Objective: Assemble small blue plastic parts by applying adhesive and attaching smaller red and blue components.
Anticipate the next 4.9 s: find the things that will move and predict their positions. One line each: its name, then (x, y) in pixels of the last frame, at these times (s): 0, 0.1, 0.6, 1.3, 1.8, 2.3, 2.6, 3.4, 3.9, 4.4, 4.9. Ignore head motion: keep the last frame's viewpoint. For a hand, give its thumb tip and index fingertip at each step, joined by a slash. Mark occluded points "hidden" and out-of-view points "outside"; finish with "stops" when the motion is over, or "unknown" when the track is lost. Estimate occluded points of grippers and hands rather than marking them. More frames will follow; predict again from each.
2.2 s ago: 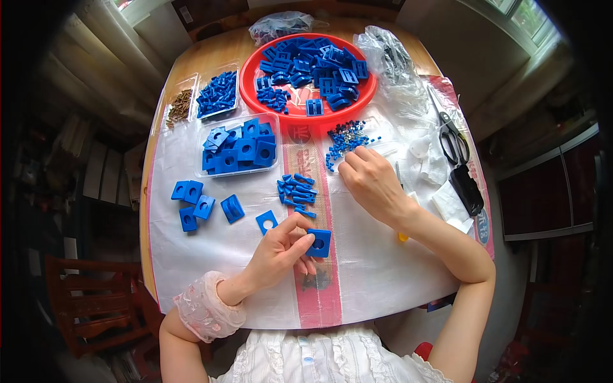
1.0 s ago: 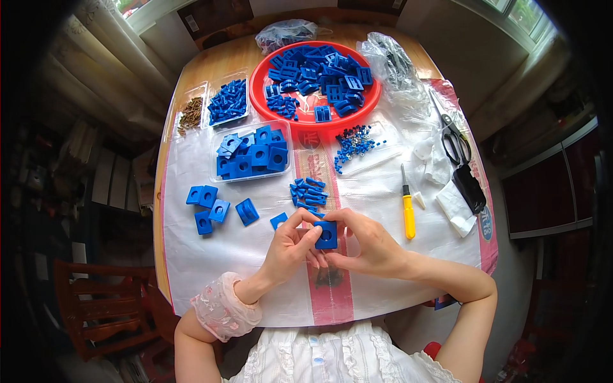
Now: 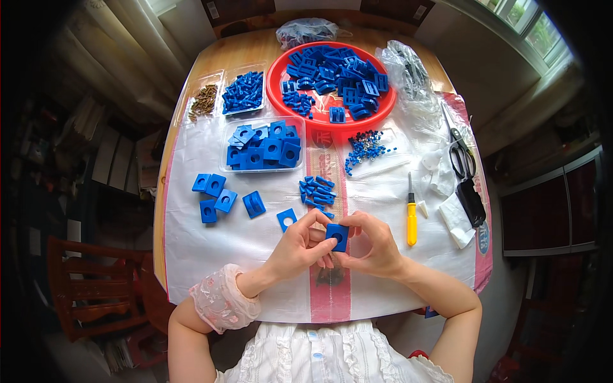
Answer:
assembled blue square block with round hole: (336, 237) (337, 237) (337, 238) (337, 239) (336, 239) (304, 225) (205, 211) (192, 204) stops
blue ridged base piece: (254, 204) (254, 204) (254, 204) (254, 204) (254, 204) (254, 204) (254, 204) (254, 204) (254, 204) (259, 203) (265, 211)
left hand: (333, 241)/(331, 227) (333, 242)/(332, 229) (331, 237)/(330, 229) (330, 240)/(330, 231) (329, 236)/(330, 231) (294, 230)/(291, 213) (198, 216)/(193, 207) (187, 203)/(189, 198) (174, 210)/(172, 201) (261, 221)/(261, 196) (272, 230)/(275, 210)
right hand: (340, 251)/(343, 223) (341, 251)/(344, 224) (341, 250)/(344, 223) (341, 252)/(344, 224) (341, 253)/(344, 224) (338, 257)/(351, 203) (347, 236)/(350, 208) (348, 235)/(346, 218) stops

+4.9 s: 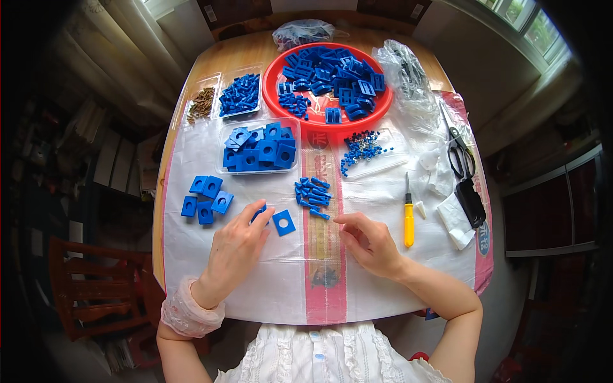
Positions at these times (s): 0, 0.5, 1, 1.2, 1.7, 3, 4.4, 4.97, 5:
flat blue plate with round hole: (284, 223) (281, 222) (285, 223) (286, 226) (309, 232) (308, 204) stops
white glue bottle with thin nozzle: (428, 161) (428, 161) (428, 161) (430, 158) (438, 159) (389, 200) (399, 203) stops
left hand: (266, 231)/(269, 211) (275, 231)/(273, 212) (281, 234)/(276, 213) (281, 235)/(277, 215) (306, 236)/(302, 230) (296, 206)/(320, 197) (287, 197)/(319, 195) stops
right hand: (344, 235)/(339, 221) (455, 177)/(456, 172) (433, 167)/(446, 154) (426, 163)/(437, 154) (430, 157)/(434, 153) (389, 202)/(385, 203) (396, 207)/(394, 202) stops

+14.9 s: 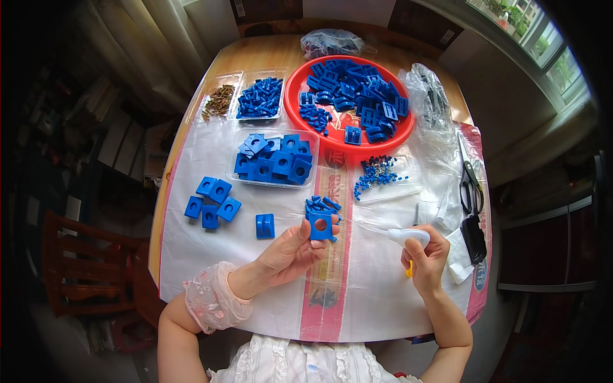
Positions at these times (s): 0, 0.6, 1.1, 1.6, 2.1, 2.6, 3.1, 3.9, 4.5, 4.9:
white glue bottle with thin nozzle: (411, 237) (410, 236) (411, 236) (412, 235) (414, 234) (423, 231) stops
right hand: (407, 240)/(405, 236) (408, 239)/(406, 238) (409, 239)/(407, 238) (410, 237)/(407, 236) (414, 236)/(409, 237) (423, 233)/(418, 233) stops

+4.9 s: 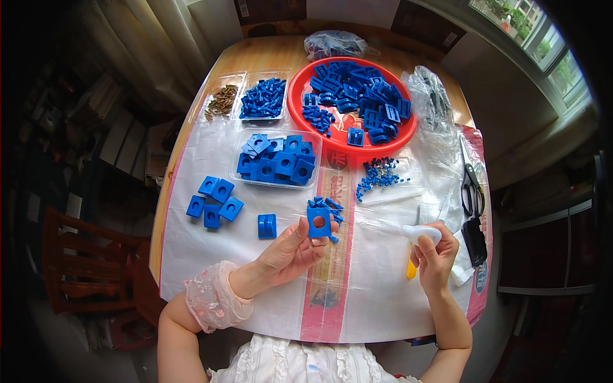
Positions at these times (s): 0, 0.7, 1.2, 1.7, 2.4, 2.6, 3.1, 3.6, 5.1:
right hand: (422, 235)/(419, 236) (422, 235)/(418, 235) (417, 240)/(414, 238) (412, 242)/(410, 237) stops

